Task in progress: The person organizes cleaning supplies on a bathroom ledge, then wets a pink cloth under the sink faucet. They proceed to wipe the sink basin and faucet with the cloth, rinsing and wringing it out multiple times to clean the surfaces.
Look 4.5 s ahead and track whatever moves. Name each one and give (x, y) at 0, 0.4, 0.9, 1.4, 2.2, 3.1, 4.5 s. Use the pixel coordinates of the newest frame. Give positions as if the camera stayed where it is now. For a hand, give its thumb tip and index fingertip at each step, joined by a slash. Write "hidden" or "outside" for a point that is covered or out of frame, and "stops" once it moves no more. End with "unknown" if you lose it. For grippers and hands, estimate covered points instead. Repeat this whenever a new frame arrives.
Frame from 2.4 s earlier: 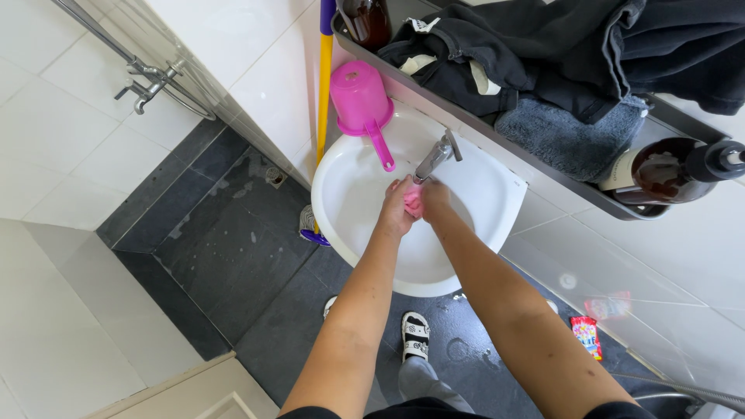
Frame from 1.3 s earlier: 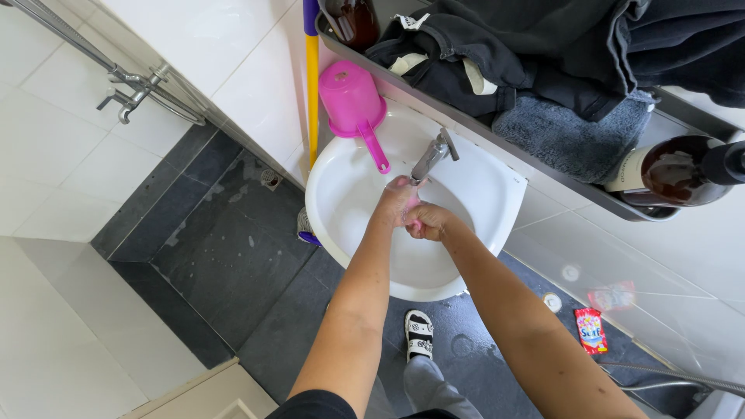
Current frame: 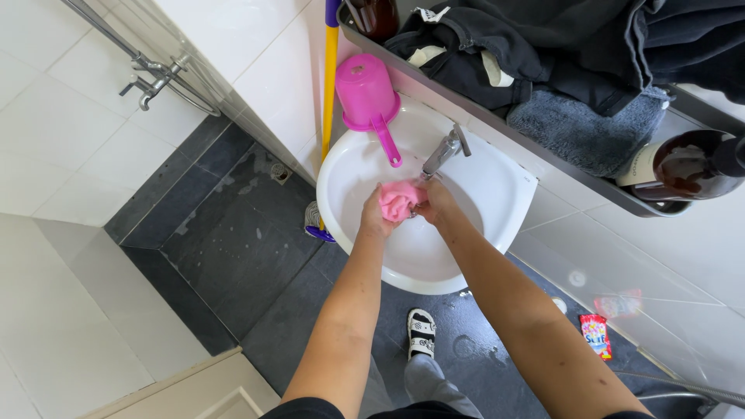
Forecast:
pink cloth: (399, 199) (401, 198) (423, 202) (430, 200) (423, 220) (416, 237) (436, 249)
chrome faucet lever: (461, 140) (461, 140) (461, 140) (456, 143) (483, 157) stops
left hand: (379, 184)/(391, 186) (390, 184)/(387, 183) (405, 186)/(414, 183) (416, 180)/(424, 181) (425, 204)/(425, 205) (416, 209)/(412, 194) (415, 220)/(423, 227)
right hand: (417, 184)/(418, 177) (418, 182)/(417, 175) (423, 185)/(415, 182) (458, 162)/(466, 162) (432, 207)/(426, 206) (408, 235)/(403, 235) (438, 268)/(443, 235)

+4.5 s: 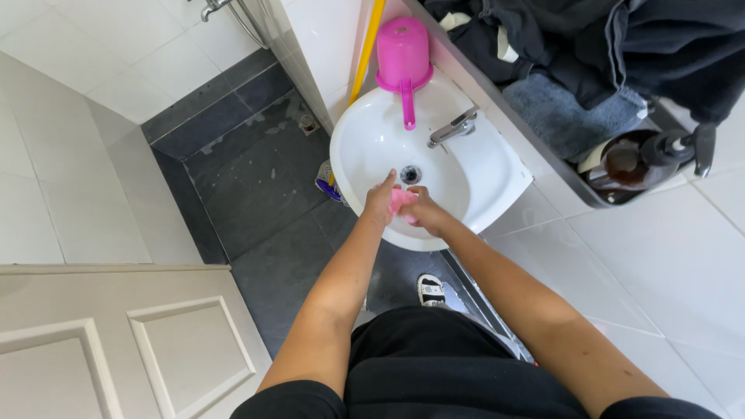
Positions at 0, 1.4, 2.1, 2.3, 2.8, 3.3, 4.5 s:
pink cloth: (402, 203) (418, 160) (424, 188) (443, 163) (441, 169) (403, 176) hidden
left hand: (392, 171)/(397, 182) (386, 132)/(403, 142) (452, 165)/(429, 183) (458, 171)/(430, 182) (450, 167)/(431, 175) (385, 135)/(390, 163) (434, 176)/(449, 160)
right hand: (398, 216)/(412, 191) (433, 141)/(432, 139) (396, 230)/(396, 223) (394, 215)/(395, 207) (384, 205)/(383, 198) (412, 218)/(400, 217) (396, 202)/(396, 197)

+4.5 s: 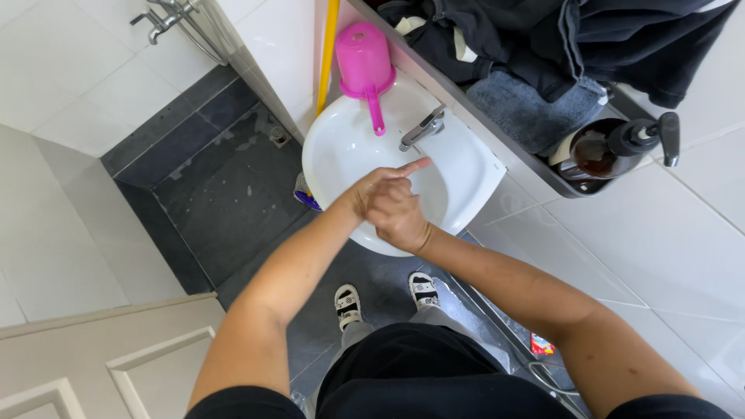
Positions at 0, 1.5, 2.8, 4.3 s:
pink cloth: hidden (409, 204) (407, 183) (404, 168)
left hand: (413, 182)/(426, 165) (401, 204)/(397, 189) (393, 176)/(391, 175) (374, 160)/(372, 138)
right hand: (375, 214)/(374, 209) (426, 191)/(424, 186) (428, 173)/(426, 175) (458, 158)/(440, 157)

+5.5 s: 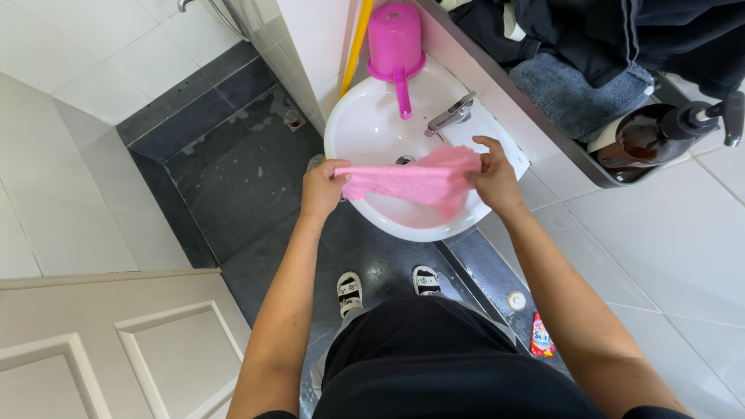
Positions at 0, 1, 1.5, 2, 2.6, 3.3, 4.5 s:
pink cloth: (410, 183) (399, 171) (401, 167) (402, 169) (398, 187) (361, 201) (468, 150)
left hand: (350, 176)/(349, 163) (349, 163)/(348, 162) (341, 157)/(341, 156) (359, 146)/(358, 144) (391, 168)/(400, 162) (358, 218)/(363, 214) (476, 238)/(465, 208)
right hand: (466, 175)/(473, 144) (458, 157)/(465, 150) (467, 150)/(472, 133) (455, 151)/(449, 149) (421, 187)/(419, 167) (364, 231)/(368, 204) (459, 173)/(472, 131)

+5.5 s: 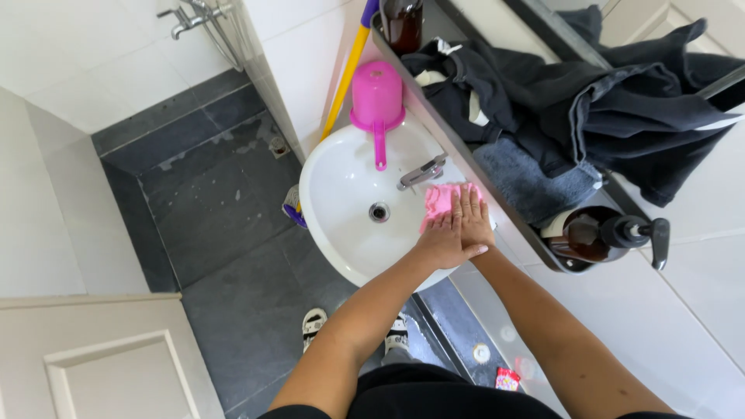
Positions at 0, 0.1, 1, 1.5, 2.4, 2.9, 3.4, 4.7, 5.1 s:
pink cloth: (447, 203) (449, 203) (441, 217) (385, 257) (374, 271) (316, 201) (318, 146) (334, 129) (342, 120)
left hand: (485, 250)/(456, 207) (488, 250)/(456, 205) (475, 277)/(446, 227) (410, 298)/(389, 260) (399, 317)/(379, 267) (350, 239)/(331, 209) (336, 186)/(320, 148) (346, 167)/(339, 132) (352, 153)/(350, 120)
right hand: (447, 222)/(456, 190) (447, 221)/(456, 190) (436, 241)/(447, 204) (387, 280)/(389, 255) (375, 292)/(377, 268) (322, 257)/(322, 237) (300, 203)/(298, 184) (312, 171)/(313, 154) (309, 166)/(312, 150)

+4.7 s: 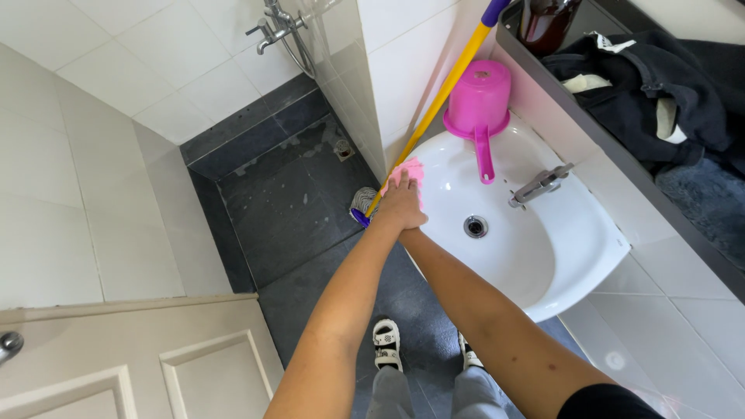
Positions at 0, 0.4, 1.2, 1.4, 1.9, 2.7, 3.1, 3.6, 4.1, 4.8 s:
pink cloth: (407, 177) (414, 165) (451, 287) (480, 274) (471, 240) (417, 239) (413, 212) (465, 229) (417, 190) (409, 230)
left hand: (422, 218)/(412, 178) (431, 205)/(425, 166) (492, 306)/(478, 280) (490, 326)/(488, 306) (489, 306)/(469, 294) (453, 254)/(428, 239) (457, 254)/(432, 229) (450, 242)/(426, 228) (439, 241)/(414, 225) (430, 232)/(408, 220)
right hand: (385, 224)/(383, 204) (378, 214)/(379, 196) (453, 310)/(448, 290) (475, 299)/(482, 263) (478, 266)/(473, 236) (418, 273)/(413, 247) (413, 240)/(407, 214) (446, 260)/(453, 230) (410, 223)/(406, 196) (412, 228)/(404, 204)

